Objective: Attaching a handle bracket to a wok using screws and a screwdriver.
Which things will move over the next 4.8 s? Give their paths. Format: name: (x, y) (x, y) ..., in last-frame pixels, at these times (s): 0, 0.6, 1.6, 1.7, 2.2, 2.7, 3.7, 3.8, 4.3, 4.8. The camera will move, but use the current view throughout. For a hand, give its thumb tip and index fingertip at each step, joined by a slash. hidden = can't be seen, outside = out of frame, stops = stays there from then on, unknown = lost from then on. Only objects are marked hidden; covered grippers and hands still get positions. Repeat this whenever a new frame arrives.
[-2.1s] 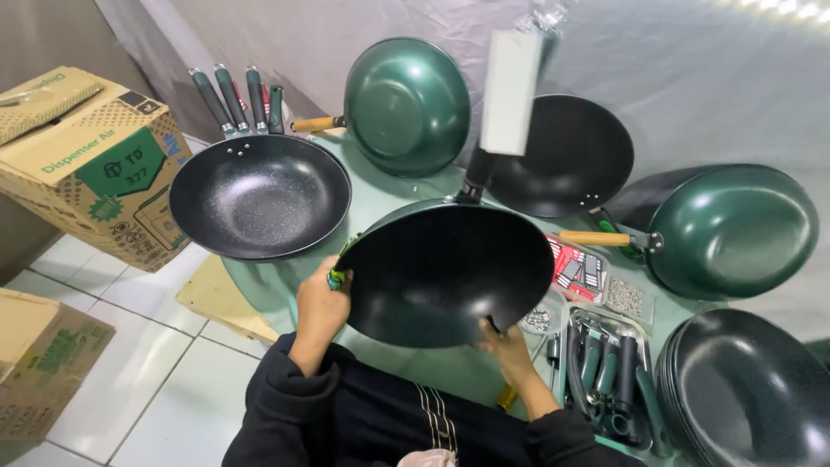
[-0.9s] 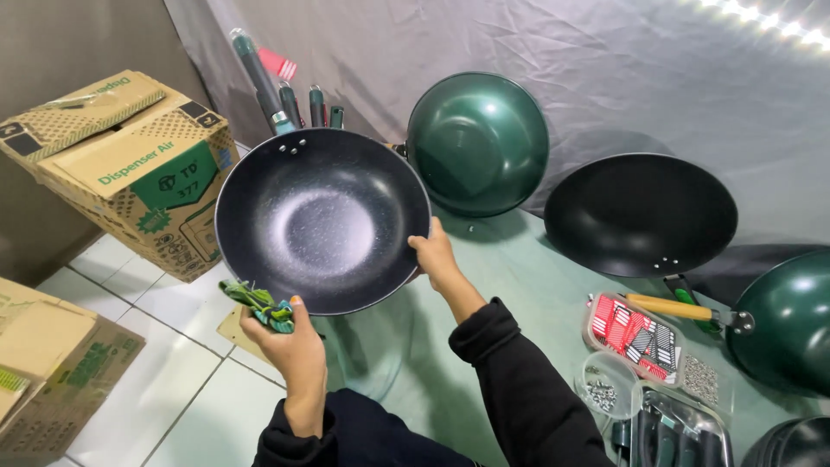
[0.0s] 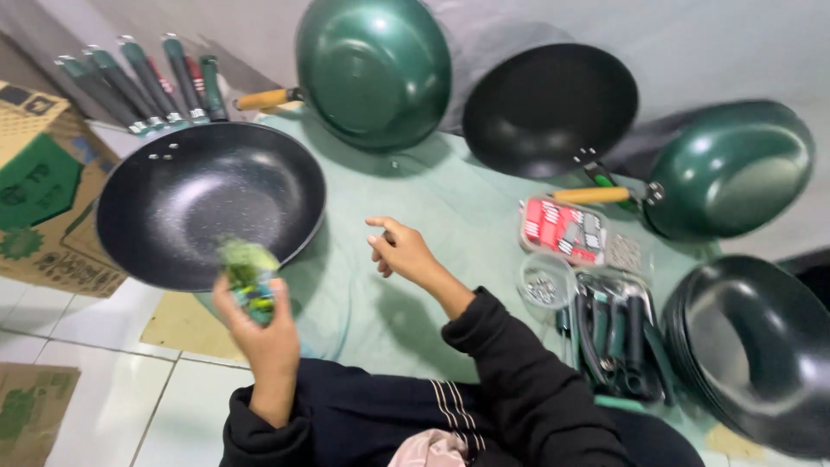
green patterned cloth: (252, 279) (568, 318) (588, 284) (588, 284) (588, 284) (588, 284) (588, 284) (588, 284) (588, 284) (513, 283)
handleless wok, green outside and black inside: (763, 350) (763, 350) (763, 350) (763, 350) (767, 309) (760, 303) (619, 208) (573, 206) (436, 221) (422, 216)
left hand: (280, 285)/(229, 269) (562, 355)/(560, 297) (697, 290)/(669, 293) (694, 286)/(666, 291) (689, 284)/(661, 288) (687, 283)/(662, 289) (546, 261)/(541, 287) (497, 261)/(493, 282) (424, 290)/(426, 311) (431, 283)/(449, 306)
right hand: (373, 239)/(368, 223) (628, 304)/(621, 288) (690, 305)/(686, 304) (688, 306)/(685, 304) (695, 304)/(690, 308) (704, 304)/(670, 310) (615, 305)/(614, 320) (588, 304)/(588, 318) (493, 275)/(489, 285) (496, 284)/(500, 276)

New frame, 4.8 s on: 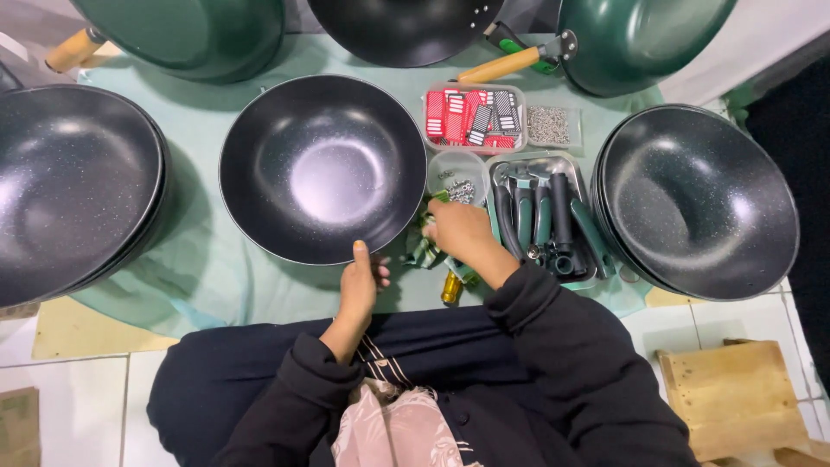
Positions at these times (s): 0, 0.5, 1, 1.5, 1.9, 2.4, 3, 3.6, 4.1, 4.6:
green patterned cloth: (431, 246) (431, 270) (457, 270) stops
handleless wok, green outside and black inside: (323, 170) (327, 175) (323, 171) (319, 138) (275, 181) (310, 192) (335, 180) (361, 163) (353, 166) (353, 166)
shiny metal handle bracket: hidden hidden hidden hidden hidden hidden hidden hidden (494, 204) (392, 206)
left hand: (357, 245)/(386, 262) (393, 250)/(391, 247) (373, 251)/(387, 226) (371, 226)/(381, 211) (321, 239)/(312, 225) (332, 252)/(349, 258) (355, 242)/(372, 247) (387, 227)/(407, 227) (393, 238)/(408, 239) (387, 213)/(387, 206)
right hand: (431, 228)/(436, 215) (419, 256)/(427, 241) (374, 287)/(386, 260) (371, 254)/(399, 181) (384, 219)/(347, 216) (413, 221)/(389, 192) (540, 234)/(541, 232) (536, 242)/(541, 240) (523, 191)/(514, 186) (427, 218)/(418, 209)

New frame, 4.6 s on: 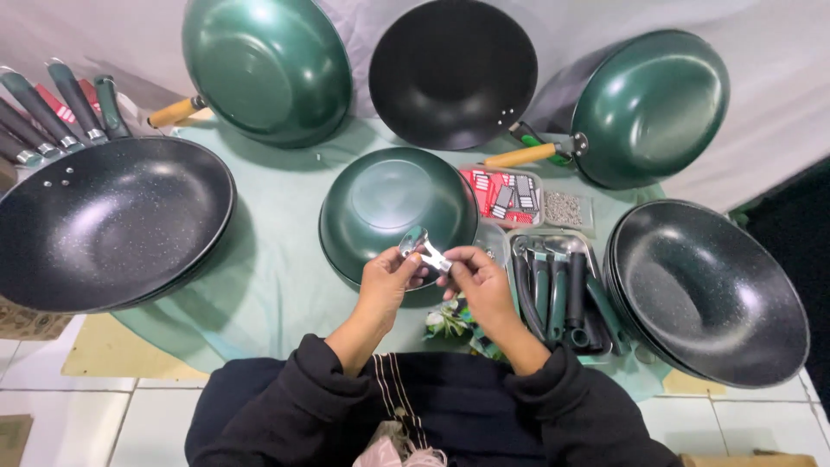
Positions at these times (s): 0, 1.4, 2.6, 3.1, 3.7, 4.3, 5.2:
shiny metal handle bracket: (424, 250) (434, 275) (416, 267) (413, 265) (410, 255) (409, 249) (462, 229)
left hand: (419, 256)/(420, 251) (417, 265)/(428, 263) (415, 268)/(412, 262) (405, 265)/(405, 258) (403, 253)/(403, 239) (399, 249)/(399, 233) (427, 294)/(438, 302)
right hand: (454, 262)/(446, 254) (426, 264)/(433, 263) (412, 277)/(414, 253) (411, 284)/(416, 260) (408, 285)/(421, 265) (413, 280)/(426, 264) (477, 236)/(477, 234)

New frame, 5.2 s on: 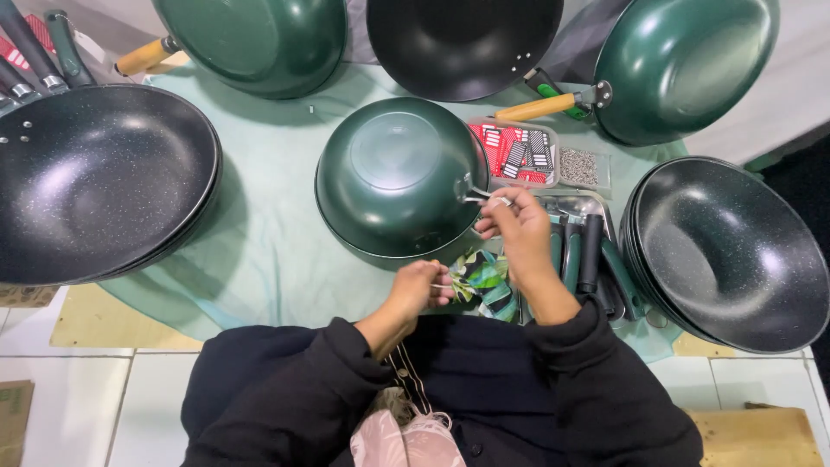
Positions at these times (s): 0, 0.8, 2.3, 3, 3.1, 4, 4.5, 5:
handleless wok, green outside and black inside: (401, 176) (378, 161) (379, 174) stops
shiny metal handle bracket: (476, 193) (519, 169) (404, 231) (403, 232) (404, 231) (406, 228) (406, 230) (413, 221)
left hand: (435, 262)/(445, 269) (345, 209)/(345, 206) (398, 226)/(392, 231) (399, 227)/(394, 227) (397, 227)/(393, 227) stops
right hand: (492, 201)/(492, 199) (536, 186)/(537, 182) (396, 272)/(401, 250) (404, 262)/(403, 250) (407, 261)/(406, 250) (408, 260)/(406, 250) (408, 261)/(405, 250) (415, 250)/(416, 239)

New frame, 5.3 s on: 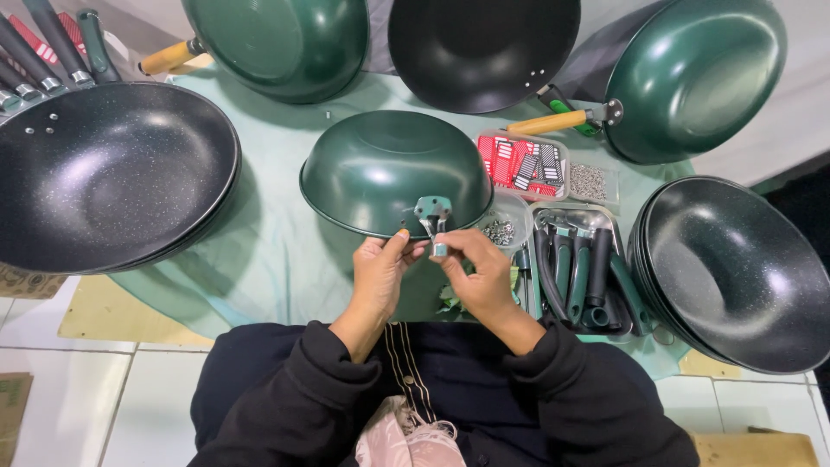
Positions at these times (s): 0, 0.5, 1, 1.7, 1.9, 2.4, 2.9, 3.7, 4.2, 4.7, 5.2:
shiny metal handle bracket: (434, 219) (417, 233) (441, 215) (418, 233) (422, 230) (417, 234) stops
right hand: (433, 248)/(436, 239) (420, 263)/(418, 252) (440, 244)/(444, 232) (420, 261)/(418, 252) (426, 257)/(424, 247) (418, 265)/(418, 254) (419, 264)/(417, 254) (422, 261)/(421, 251) (420, 263)/(417, 253) stops

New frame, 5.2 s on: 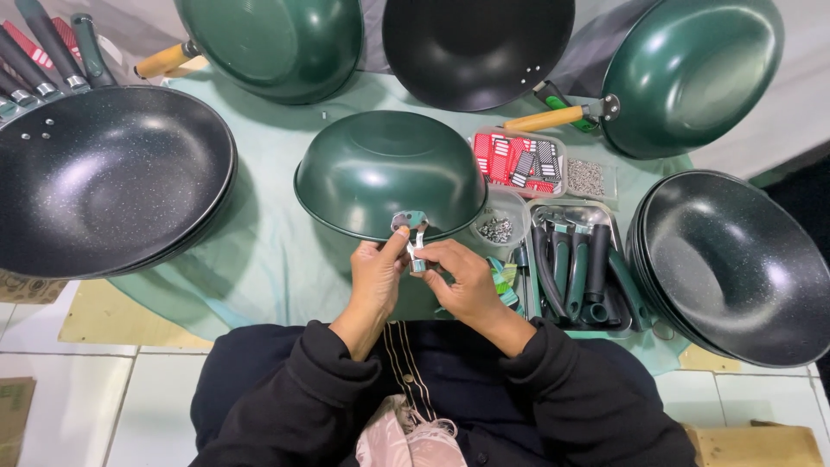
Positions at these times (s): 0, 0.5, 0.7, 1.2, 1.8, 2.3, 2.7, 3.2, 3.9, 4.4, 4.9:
small silver screw: hidden hidden hidden hidden hidden (500, 181) (437, 206) (426, 217) (422, 220) stops
right hand: (415, 264)/(414, 252) (432, 266)/(430, 243) (513, 198)/(510, 187) (508, 216)/(506, 215) (498, 217)/(498, 214) (511, 183)/(503, 184) (446, 211)/(434, 203) (438, 218)/(424, 217) (437, 220)/(420, 219) (438, 223)/(417, 222) (436, 227)/(415, 220)

